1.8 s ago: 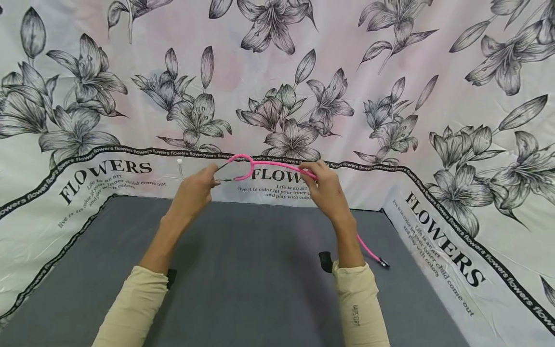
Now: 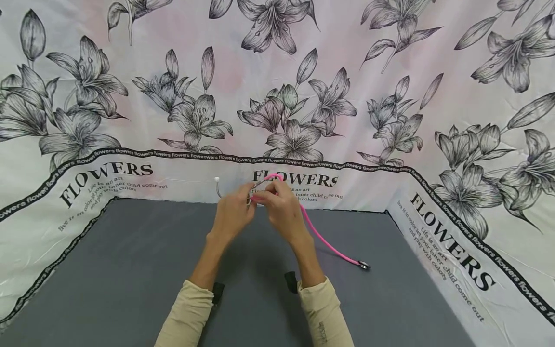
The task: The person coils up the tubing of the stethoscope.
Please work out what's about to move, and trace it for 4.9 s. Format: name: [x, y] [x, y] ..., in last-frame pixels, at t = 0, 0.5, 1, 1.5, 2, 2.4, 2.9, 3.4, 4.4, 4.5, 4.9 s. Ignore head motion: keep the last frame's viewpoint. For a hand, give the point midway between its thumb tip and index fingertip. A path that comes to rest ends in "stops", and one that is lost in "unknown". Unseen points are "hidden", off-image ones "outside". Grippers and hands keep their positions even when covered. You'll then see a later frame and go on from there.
pink stethoscope: [269, 183] [262, 197] [265, 196] [268, 198] [273, 206] [276, 208] [274, 199] [259, 192] [264, 202] [266, 204] [273, 207]
left hand: [259, 193] [262, 195] [266, 196] [265, 203] [265, 212] [267, 209] [265, 197] [255, 188] [262, 202] [265, 204] [273, 204]
right hand: [260, 198] [264, 194] [268, 193] [273, 191] [283, 191] [285, 194] [270, 202] [255, 213] [273, 201] [274, 199] [281, 194]

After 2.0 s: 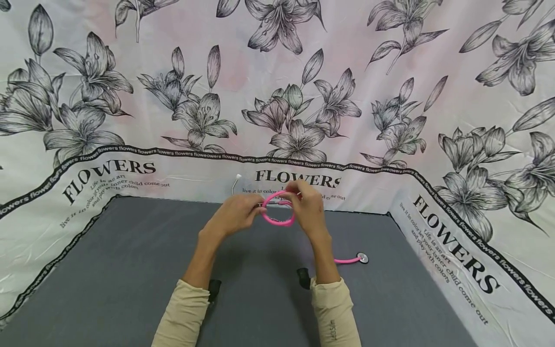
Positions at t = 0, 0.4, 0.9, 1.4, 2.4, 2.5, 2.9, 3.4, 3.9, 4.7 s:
pink stethoscope: [277, 205] [280, 207] [278, 199] [263, 192] [269, 202] [270, 203] [277, 206] [283, 206] [285, 212] [275, 194]
left hand: [269, 211] [271, 209] [270, 197] [259, 187] [266, 202] [269, 203] [277, 204] [283, 213] [282, 214] [271, 191]
right hand: [288, 191] [290, 194] [274, 201] [259, 212] [277, 201] [279, 199] [285, 194] [290, 194] [297, 194] [279, 199]

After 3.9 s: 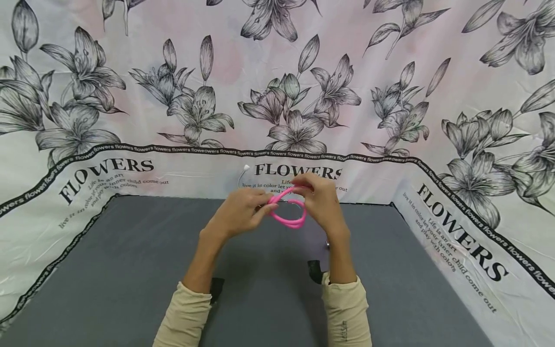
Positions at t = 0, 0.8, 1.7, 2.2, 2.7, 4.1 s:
pink stethoscope: [284, 206] [273, 188] [265, 181] [260, 183] [270, 190] [277, 200]
left hand: [281, 208] [268, 185] [260, 180] [254, 182] [270, 193] [277, 205]
right hand: [296, 187] [277, 193] [265, 204] [265, 215] [281, 189] [290, 190]

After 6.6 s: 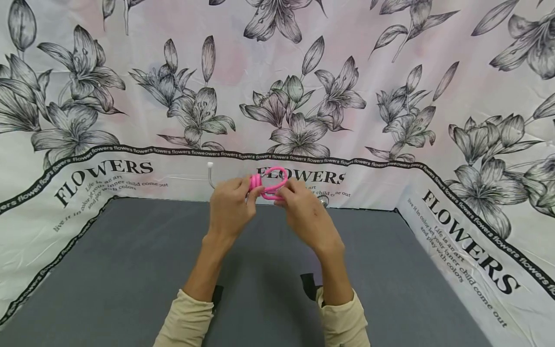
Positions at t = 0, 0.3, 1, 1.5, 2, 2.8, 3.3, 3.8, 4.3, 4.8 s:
pink stethoscope: [263, 185] [272, 190] [281, 204] [285, 213] [285, 213] [272, 188] [265, 181] [262, 180] [264, 183] [275, 185]
left hand: [262, 184] [272, 193] [285, 208] [284, 218] [285, 220] [275, 195] [266, 191] [263, 188] [266, 186] [277, 189]
right hand: [280, 201] [285, 191] [294, 193] [297, 193] [299, 195] [280, 203] [279, 191] [273, 198] [278, 187] [295, 178]

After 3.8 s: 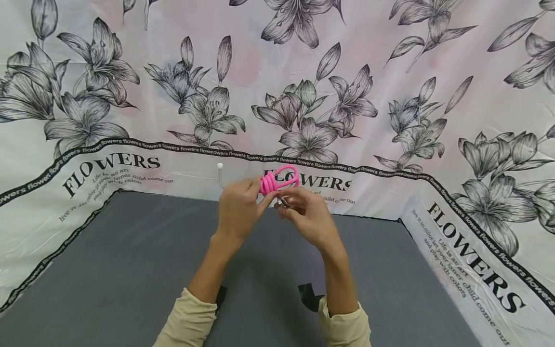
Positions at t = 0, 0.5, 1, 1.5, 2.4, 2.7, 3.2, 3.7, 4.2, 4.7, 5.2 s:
pink stethoscope: [272, 182] [274, 186] [285, 188] [289, 190] [294, 191] [289, 188] [286, 185] [290, 187] [284, 185] [278, 193] [289, 254]
left hand: [273, 191] [276, 188] [287, 192] [290, 191] [293, 192] [290, 190] [288, 188] [289, 188] [285, 187] [278, 201] [286, 257]
right hand: [282, 201] [288, 190] [305, 182] [313, 189] [320, 186] [309, 181] [306, 185] [312, 183] [306, 186] [307, 189] [326, 201]

